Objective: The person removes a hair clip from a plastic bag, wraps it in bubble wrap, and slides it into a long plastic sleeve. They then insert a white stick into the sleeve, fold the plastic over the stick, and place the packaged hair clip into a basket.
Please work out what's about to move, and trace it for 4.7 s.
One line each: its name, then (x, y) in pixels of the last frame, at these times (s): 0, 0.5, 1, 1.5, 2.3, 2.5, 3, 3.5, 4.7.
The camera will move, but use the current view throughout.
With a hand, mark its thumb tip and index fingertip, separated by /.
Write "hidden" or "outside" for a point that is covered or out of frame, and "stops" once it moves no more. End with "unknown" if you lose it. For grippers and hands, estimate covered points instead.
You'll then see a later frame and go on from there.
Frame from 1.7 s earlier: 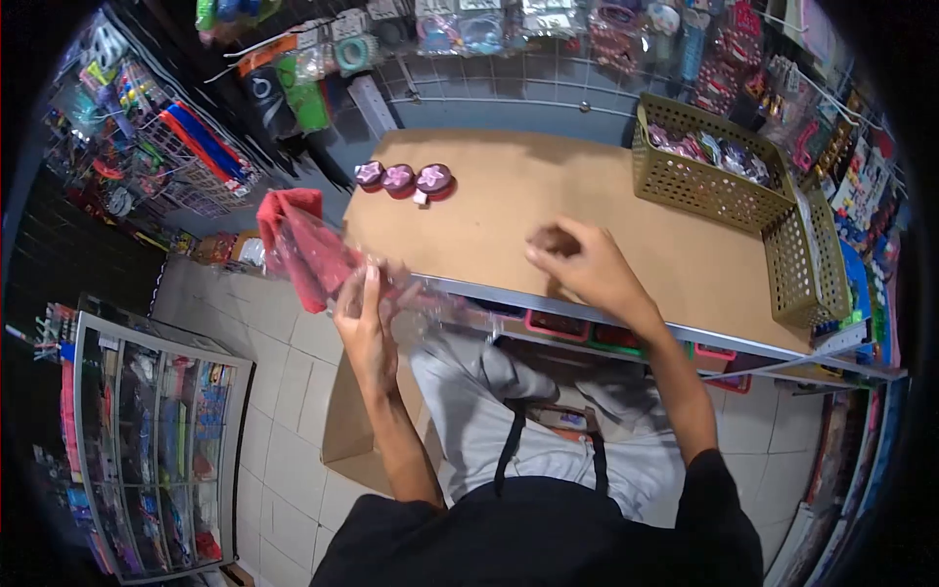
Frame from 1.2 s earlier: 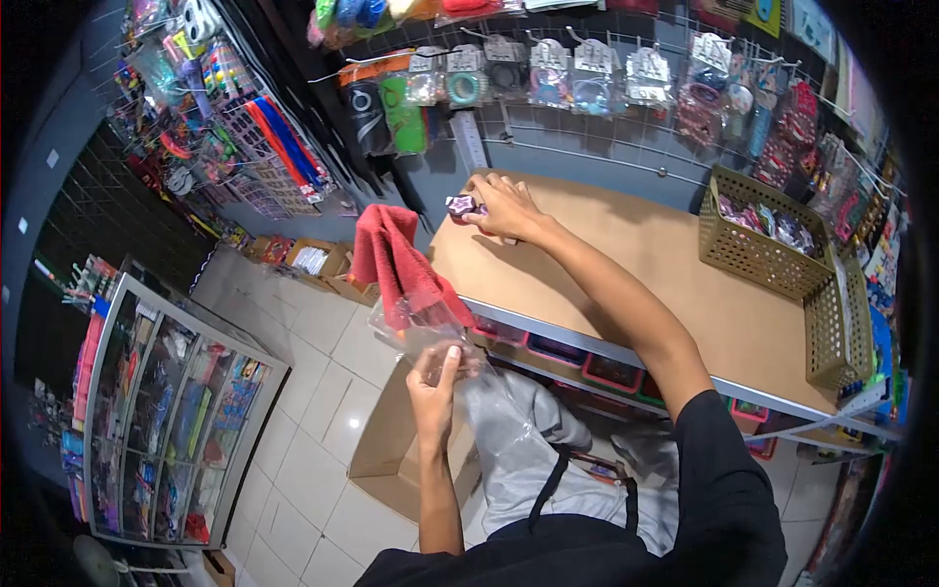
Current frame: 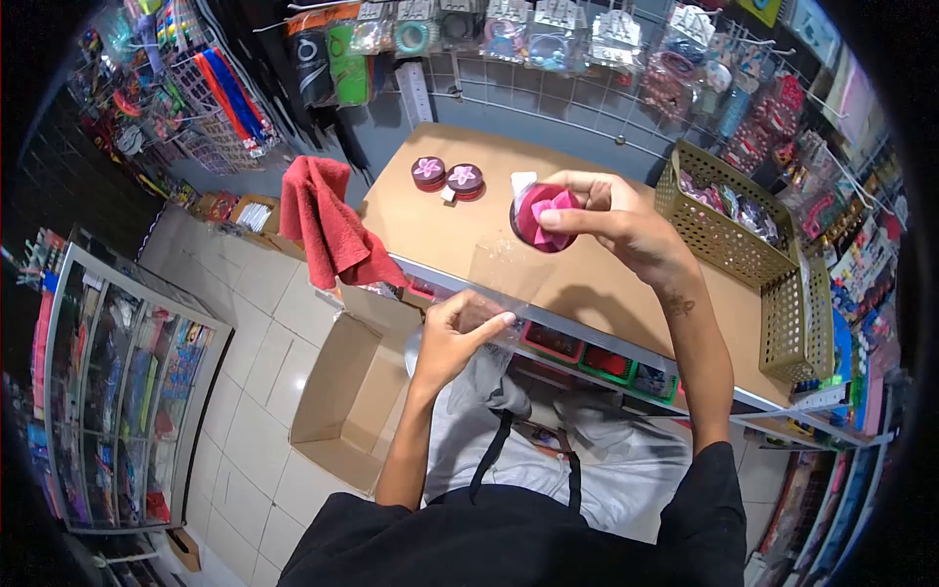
clear plastic bag: (499, 286) (533, 297) (547, 296) (576, 333) (616, 296) (637, 284) (637, 250) (622, 223) (670, 356)
round maroon hair clip with pink star: (544, 217) (579, 245) (590, 250) (593, 280) (584, 324) (604, 319) (605, 349) stops
left hand: (508, 318)/(499, 315) (538, 326)/(532, 316) (577, 282)/(572, 248) (607, 279)/(599, 250) (660, 249)/(661, 246) (657, 270)/(656, 265) (651, 283)/(650, 275) (612, 311)/(612, 309) (611, 368)/(620, 338)
right hand: (546, 216)/(529, 202) (581, 255)/(569, 234) (592, 263)/(581, 228) (603, 307)/(604, 247) (565, 348)/(562, 319) (582, 347)/(579, 315) (585, 362)/(589, 328) (617, 343)/(627, 316) (640, 373)/(648, 328)

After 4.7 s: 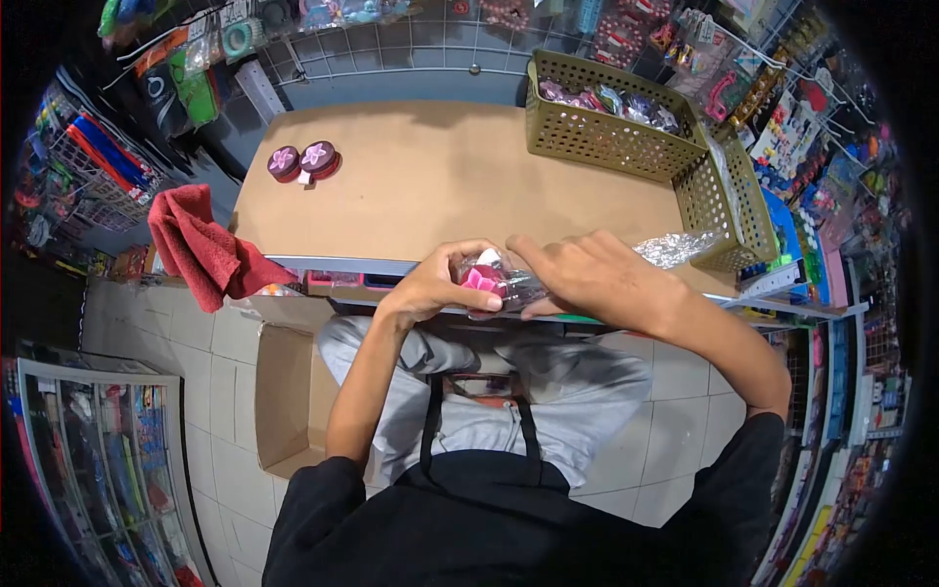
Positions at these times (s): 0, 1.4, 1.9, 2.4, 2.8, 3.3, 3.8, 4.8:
clear plastic bag: (565, 276) (505, 283) (552, 306) (591, 336) (579, 354) (633, 280) (584, 244) (542, 254)
round maroon hair clip with pink star: (484, 280) (490, 279) (490, 286) (488, 277) (494, 267) (498, 324) (499, 303) (441, 304)
left hand: (499, 306)/(505, 271) (498, 305)/(504, 249) (501, 299)/(498, 268) (512, 303)/(520, 277) (523, 297)/(525, 273) (523, 313)/(525, 318) (519, 283)/(518, 269) (473, 297)/(470, 296)
right hand: (532, 303)/(526, 251) (516, 280)/(519, 283) (510, 280)/(522, 309) (533, 268)/(548, 317) (539, 274)/(529, 326) (548, 320)/(544, 308) (549, 258)/(545, 273) (688, 174)/(698, 162)

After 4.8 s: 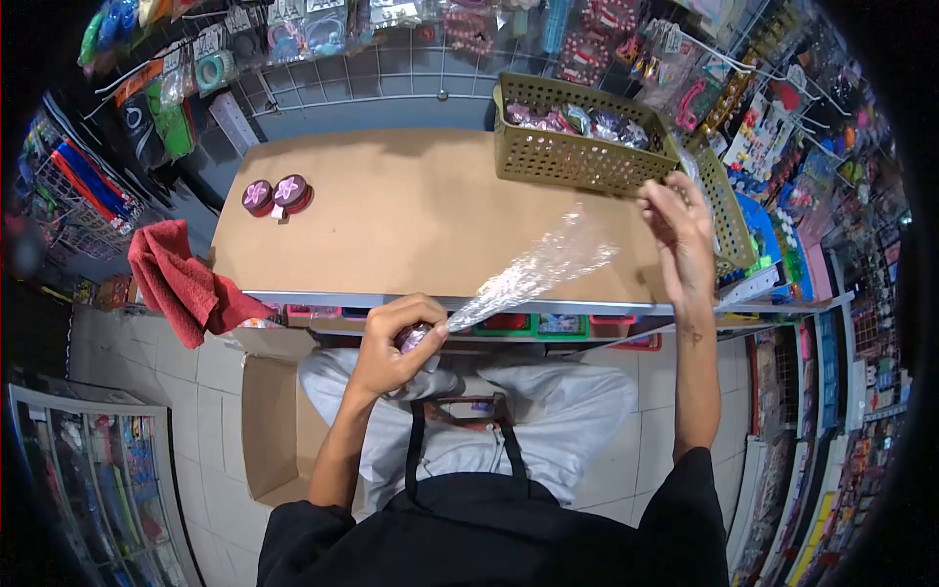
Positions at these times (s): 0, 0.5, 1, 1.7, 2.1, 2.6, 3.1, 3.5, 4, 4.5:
clear plastic bag: (511, 283) (489, 326) (477, 328) (517, 256) (538, 57) (661, 68) outside (625, 1) outside (621, 11)
round maroon hair clip with pink star: (412, 338) (428, 326) (449, 328) (483, 314) (449, 79) (467, 12) (467, 15) (490, 17) (494, 31) (509, 42)
left hand: (443, 329)/(441, 328) (455, 333)/(458, 325) (465, 344)/(459, 320) (485, 308)/(495, 277) (477, 82)/(480, 46) (508, 39)/outside (509, 24)/outside (522, 30)/outside (549, 49)/(494, 6) (533, 60)/(526, 10)
right hand: (655, 191)/(666, 177) (515, 338)/(522, 317) (499, 330)/(504, 320) (508, 263)/(523, 258) (562, 48)/(530, 24) outside outside outside outside outside

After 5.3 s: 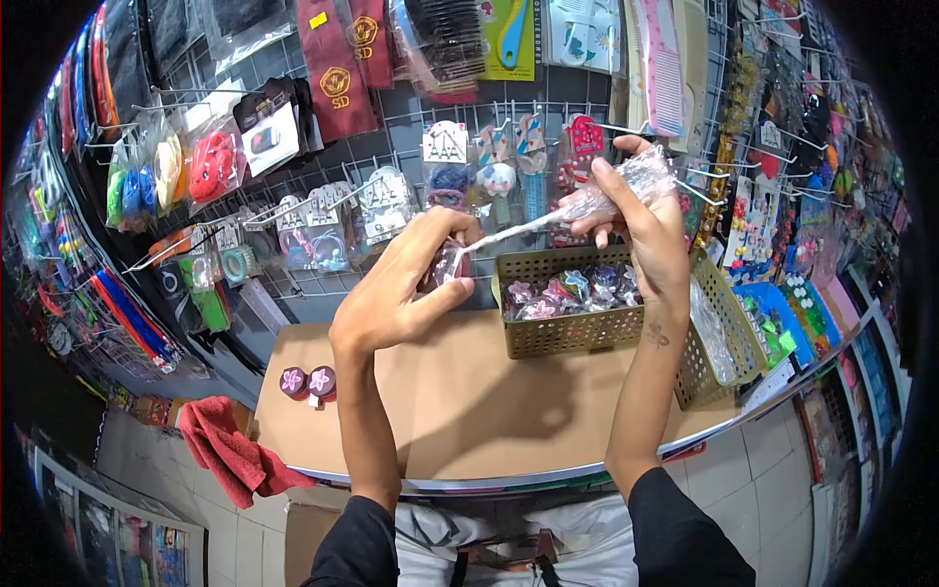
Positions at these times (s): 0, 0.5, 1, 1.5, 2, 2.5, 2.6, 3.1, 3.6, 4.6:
clear plastic bag: (569, 213) (572, 236) (560, 211) (557, 215) (565, 230) (555, 199) (552, 196) (557, 229) (561, 220) (544, 205)
left hand: (471, 289)/(468, 247) (489, 280)/(467, 241) (467, 301)/(475, 253) (468, 287)/(469, 240) (479, 294)/(470, 245) (481, 278)/(462, 225) (470, 266)/(464, 215) (472, 286)/(476, 243) (488, 296)/(466, 248) (470, 292)/(492, 253)
right hand: (601, 167)/(609, 147) (613, 197)/(634, 199) (666, 243)/(628, 166) (637, 172)/(660, 186) (669, 189)/(654, 167) (632, 196)/(629, 175) (631, 179)/(630, 160) (651, 195)/(633, 176) (656, 202)/(644, 177) (649, 196)/(621, 158)

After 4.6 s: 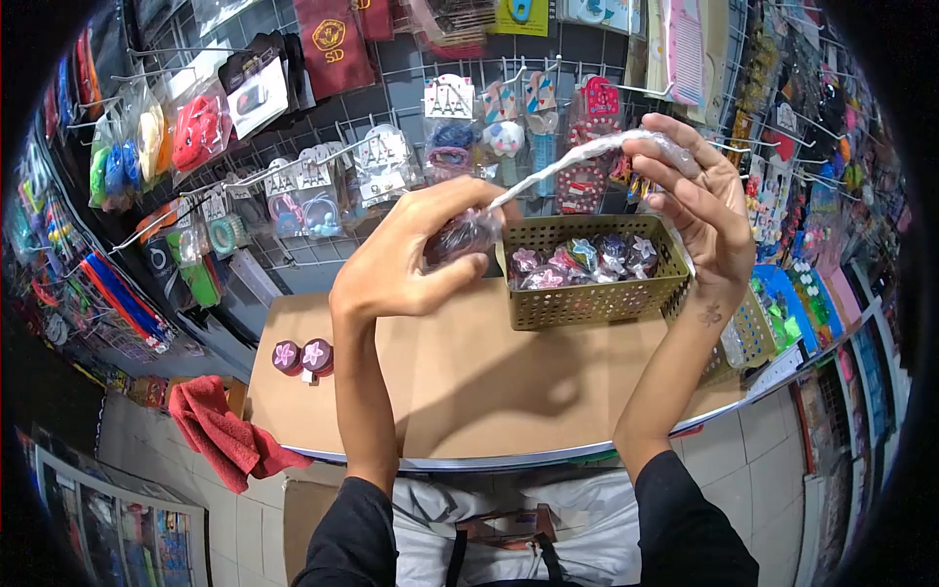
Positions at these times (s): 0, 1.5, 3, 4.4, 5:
clear plastic bag: (565, 161) (561, 173) (498, 180) (514, 211) (529, 202)
round maroon hair clip with pink star: (458, 239) (472, 236) (461, 201) (499, 248) (513, 232)
left hand: (479, 257)/(503, 214) (491, 247)/(486, 211) (518, 232)/(501, 139) (496, 207)/(496, 187) (501, 195)/(494, 187)
right hand: (681, 160)/(650, 117) (640, 138)/(629, 126) (549, 188)/(540, 171) (528, 215)/(526, 197) (521, 216)/(547, 201)

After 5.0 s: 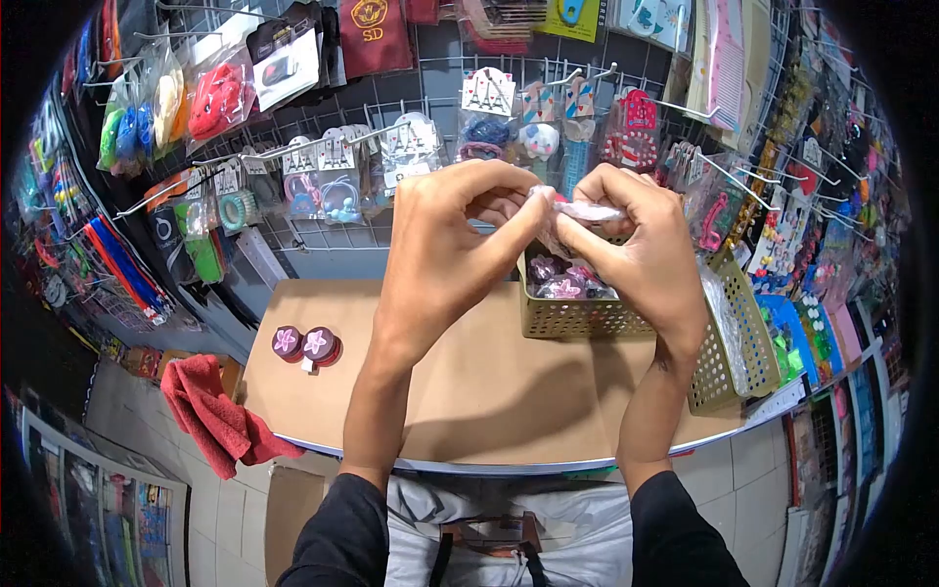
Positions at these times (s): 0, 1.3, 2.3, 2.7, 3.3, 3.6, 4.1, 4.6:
clear plastic bag: (569, 210) (559, 254) (569, 229) (563, 212) (543, 206) (557, 205) (550, 203) (545, 198)
round maroon hair clip with pink star: (550, 239) (622, 333) (561, 282) (551, 251) (540, 238) (554, 236) (540, 235) (539, 237)
left hand: (543, 199)/(535, 189) (451, 263)/(458, 207) (537, 227)/(552, 197) (546, 201)/(542, 176) (523, 174)/(518, 162) (536, 195)/(537, 164) (530, 197)/(544, 167) (527, 183)/(534, 156)
right hand: (560, 223)/(587, 211) (508, 263)/(519, 220) (570, 249)/(585, 224) (568, 218)/(586, 199) (551, 206)/(548, 200) (577, 209)/(572, 191) (565, 206)/(567, 190) (561, 201)/(563, 178)

